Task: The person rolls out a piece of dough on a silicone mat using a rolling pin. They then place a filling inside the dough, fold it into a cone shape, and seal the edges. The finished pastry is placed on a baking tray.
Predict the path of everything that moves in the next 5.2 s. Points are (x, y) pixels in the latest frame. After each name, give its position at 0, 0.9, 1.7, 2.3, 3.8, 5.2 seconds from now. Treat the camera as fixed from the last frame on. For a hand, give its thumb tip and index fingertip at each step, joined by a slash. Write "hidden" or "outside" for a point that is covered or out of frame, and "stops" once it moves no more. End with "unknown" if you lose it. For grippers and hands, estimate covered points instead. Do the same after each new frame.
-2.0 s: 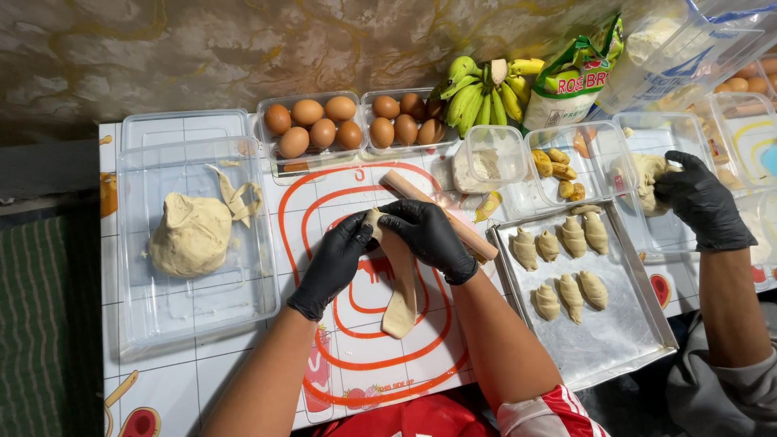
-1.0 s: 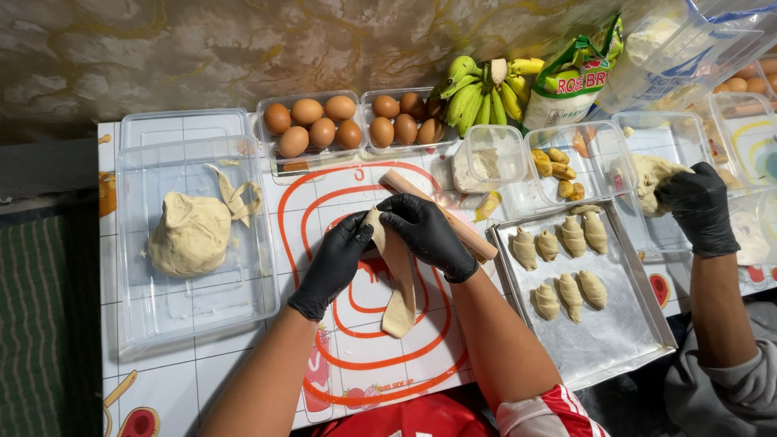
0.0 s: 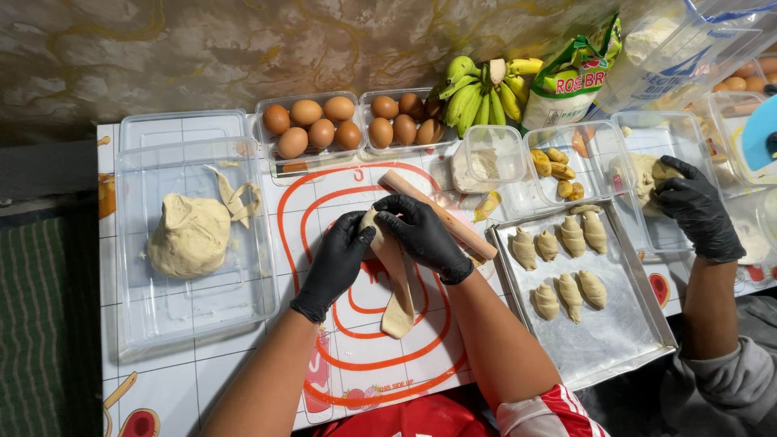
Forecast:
pastry dough piece with filling: (395, 262) (394, 262) (390, 264) (397, 262) (388, 265) (385, 232)
right hand: (381, 209)/(376, 203) (377, 216)/(378, 203) (368, 239)/(374, 217) (374, 224)/(377, 225) (383, 288)/(379, 310) (388, 230)/(390, 222)

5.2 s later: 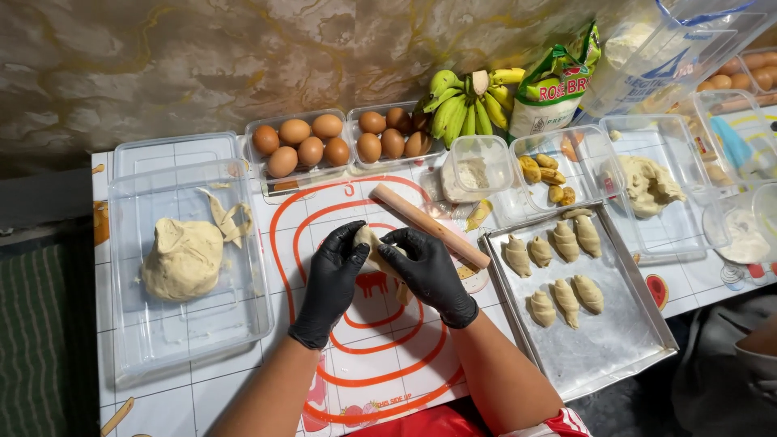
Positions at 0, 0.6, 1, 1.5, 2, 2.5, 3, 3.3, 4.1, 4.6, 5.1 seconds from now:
left hand: (365, 245)/(360, 220) (367, 244)/(377, 228) (376, 247)/(381, 227) (372, 242)/(383, 230) (374, 242)/(385, 234) (367, 241)/(377, 228) (378, 244)/(386, 239) (371, 243)/(379, 230) (373, 246)/(375, 227) stops

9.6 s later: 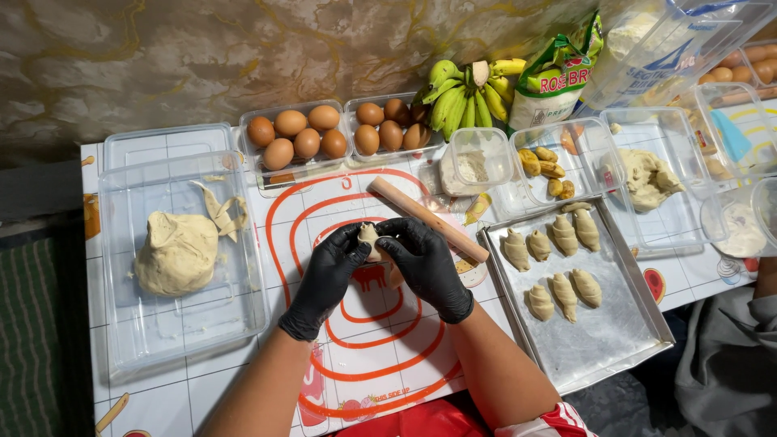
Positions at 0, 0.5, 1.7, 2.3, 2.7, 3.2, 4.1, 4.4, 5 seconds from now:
left hand: (372, 239)/(375, 222) (371, 240)/(380, 241) (371, 238)/(375, 222) (375, 246)/(377, 228) (383, 249)/(385, 229) (377, 244)/(377, 224) (383, 258)/(379, 225) (374, 250)/(372, 223) (382, 258)/(379, 232)
right hand: (376, 239)/(377, 225) (375, 239)/(377, 227) (378, 238)/(383, 237) (372, 243)/(379, 240) (372, 248)/(380, 241) (380, 241)/(383, 236) stops

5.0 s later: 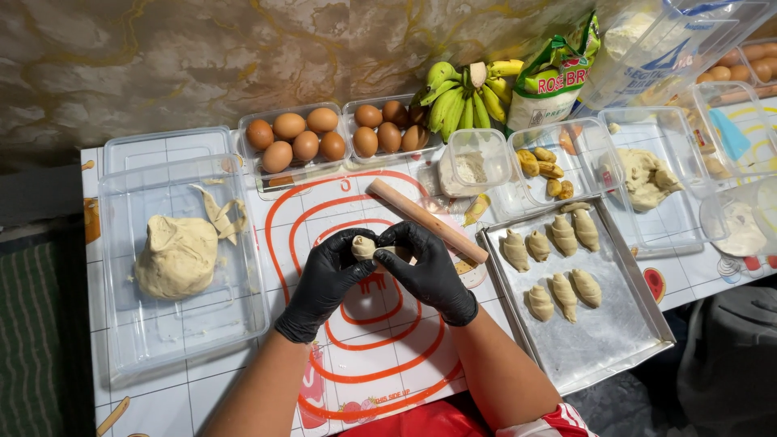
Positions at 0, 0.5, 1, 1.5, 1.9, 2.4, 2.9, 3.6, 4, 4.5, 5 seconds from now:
left hand: (380, 260)/(377, 234) (376, 255)/(378, 233) (376, 256)/(369, 225) (374, 253)/(372, 231) (372, 252)/(372, 220) (372, 256)/(366, 215) (370, 252)/(358, 221) (373, 252)/(357, 224) (376, 254)/(366, 226) (375, 254)/(367, 227) (379, 256)/(374, 237)

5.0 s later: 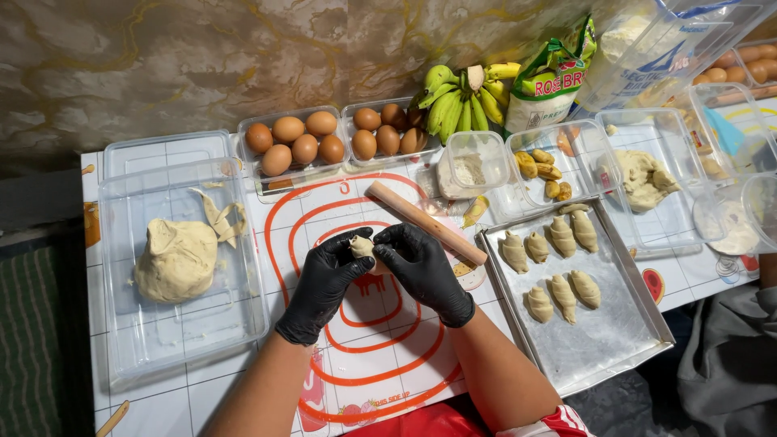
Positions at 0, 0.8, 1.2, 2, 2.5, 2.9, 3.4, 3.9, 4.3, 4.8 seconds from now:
left hand: (377, 259)/(372, 240) (374, 257)/(370, 227) (374, 258)/(369, 222) (378, 255)/(370, 226) (369, 251)/(364, 221) (374, 256)/(364, 223) (366, 250)/(358, 221) (365, 248)/(358, 222) (369, 250)/(367, 225) (373, 258)/(366, 225)
right hand: (373, 245)/(376, 238) (377, 256)/(375, 239) (377, 254)/(376, 238) (371, 253)/(376, 235) (371, 254)/(369, 235) (371, 256)/(374, 217) (379, 248)/(379, 212) (374, 253)/(381, 215) (376, 247)/(382, 212) (375, 248)/(378, 221)

